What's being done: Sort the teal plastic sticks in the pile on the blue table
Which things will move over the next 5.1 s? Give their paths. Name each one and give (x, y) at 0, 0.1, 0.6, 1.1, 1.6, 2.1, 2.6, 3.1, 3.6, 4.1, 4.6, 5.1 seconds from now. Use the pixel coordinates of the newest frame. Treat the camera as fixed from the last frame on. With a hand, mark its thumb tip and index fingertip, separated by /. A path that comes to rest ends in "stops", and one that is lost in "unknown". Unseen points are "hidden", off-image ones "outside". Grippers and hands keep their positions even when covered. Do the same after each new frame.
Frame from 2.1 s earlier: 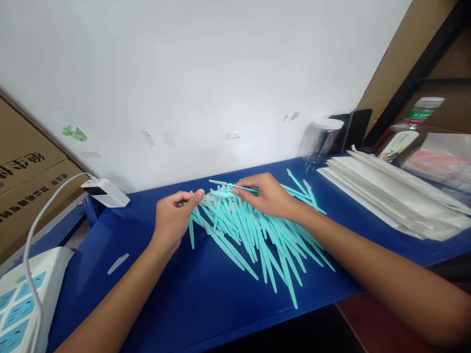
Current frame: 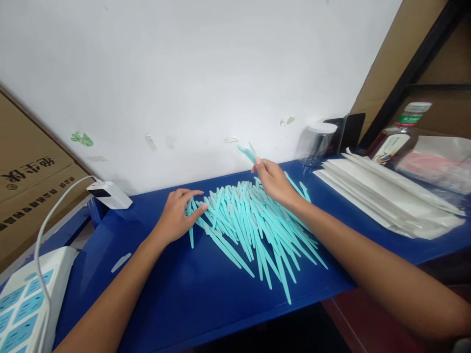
small bunch of teal plastic sticks: (254, 160) (254, 159) (288, 149) (299, 177) (301, 180) (301, 182) (304, 180) (307, 180) (309, 178) stops
right hand: (255, 157)/(253, 174) (255, 157)/(253, 173) (285, 150)/(285, 158) (295, 181)/(302, 186) (287, 187)/(303, 183) (292, 183)/(302, 180) (300, 177)/(305, 174) (308, 185)/(313, 185) (306, 182)/(311, 181) (305, 186)/(313, 182) (304, 173)/(308, 168) (299, 177)/(307, 171)

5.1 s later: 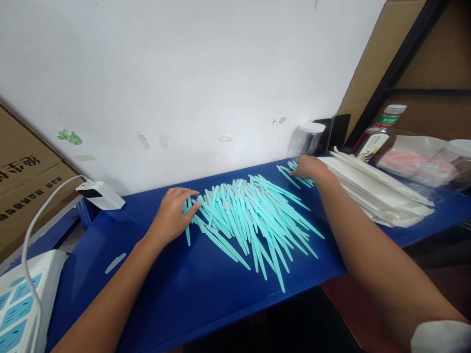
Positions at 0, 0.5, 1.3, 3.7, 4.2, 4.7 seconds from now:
small bunch of teal plastic sticks: (300, 174) (297, 172) (294, 166) hidden (298, 181) (298, 181)
right hand: (291, 174)/(299, 168) (284, 174)/(298, 166) (269, 188)/(279, 189) unknown

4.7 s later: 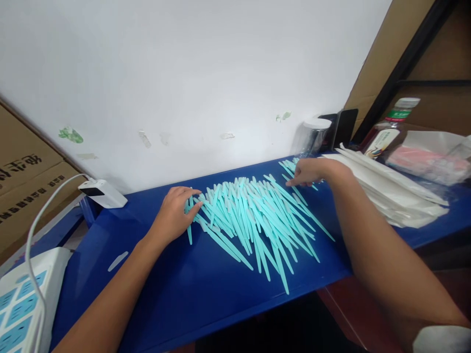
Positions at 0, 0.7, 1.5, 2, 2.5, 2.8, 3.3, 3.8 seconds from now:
small bunch of teal plastic sticks: (296, 169) (296, 169) (296, 169) (296, 169) (296, 169) (296, 169) (296, 169) (284, 170)
teal plastic stick: (315, 218) (310, 193) (294, 180) hidden hidden hidden hidden hidden
teal plastic stick: hidden hidden hidden hidden (300, 205) (288, 196) (281, 167) (288, 177)
left hand: (202, 202)/(202, 194) (203, 202)/(203, 195) (202, 201)/(202, 195) (202, 202)/(203, 195) (204, 203)/(203, 197) (203, 202)/(204, 197) (203, 202)/(203, 197) (173, 193)/(171, 188)
right hand: (287, 190)/(303, 188) (293, 183)/(302, 185) (281, 175)/(287, 171) (274, 176)/(281, 175) (281, 181)/(288, 184) (274, 184)/(286, 187) (277, 166)/(286, 171) (280, 174)/(285, 173)

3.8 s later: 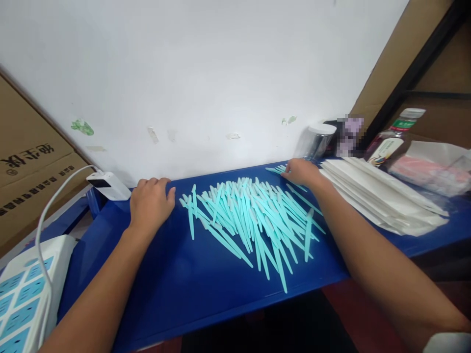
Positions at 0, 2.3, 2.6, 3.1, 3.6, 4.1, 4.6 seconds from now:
small bunch of teal plastic sticks: (286, 172) (302, 173) stops
stack of white paper sleeves: (381, 195) (365, 185) (368, 185) (388, 192) stops
teal plastic stick: (308, 234) (308, 234) (308, 234) (308, 234) (301, 211) (292, 205) hidden
left hand: (177, 188)/(175, 184) (133, 252)/(130, 250) (135, 251)/(132, 249) (132, 253)/(136, 248) (131, 255)/(136, 247) (133, 254)/(136, 247) (162, 247)/(161, 241)
right hand: (282, 175)/(287, 175) (375, 208)/(382, 186) (385, 202)/(386, 185) (344, 210)/(342, 209) (308, 227)/(312, 234) (298, 198)/(302, 203) (263, 228)/(270, 227)

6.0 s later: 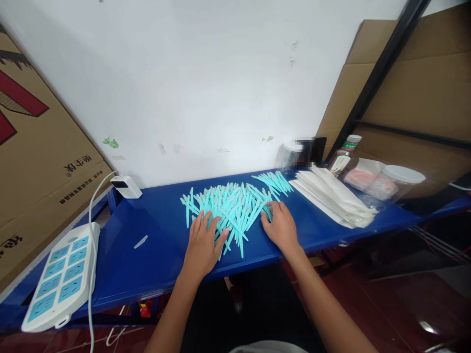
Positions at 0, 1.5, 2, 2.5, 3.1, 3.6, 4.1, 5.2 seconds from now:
left hand: (225, 232)/(222, 219) (225, 235)/(208, 209) (244, 238)/(234, 216) (240, 235)/(217, 215) (241, 236)/(230, 214) (239, 234)/(231, 213) (242, 238)/(246, 218) (247, 240)/(240, 216)
right hand: (264, 211)/(266, 207) (240, 222)/(260, 203) (244, 225)/(242, 207) (248, 219)/(252, 205) (244, 222)/(233, 207) (251, 218)/(247, 204) (243, 221)/(241, 203) (243, 220)/(243, 205)

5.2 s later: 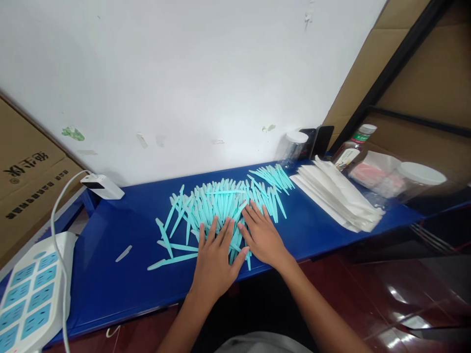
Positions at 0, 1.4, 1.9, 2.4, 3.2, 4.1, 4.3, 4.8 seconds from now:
small translucent plastic cap: (124, 253) (124, 253) (124, 253) (124, 253) (124, 253) (159, 192) (163, 207) (164, 206)
left hand: (244, 249)/(237, 221) (244, 239)/(226, 212) (244, 249)/(227, 216) (238, 249)/(224, 219) unknown
right hand: (239, 226)/(239, 207) (237, 226)/(243, 197) (240, 243)/(254, 204) (270, 172)/(267, 173) (265, 172)/(265, 171) (258, 175)/(254, 173) (255, 182)/(252, 182) (256, 179)/(258, 180)

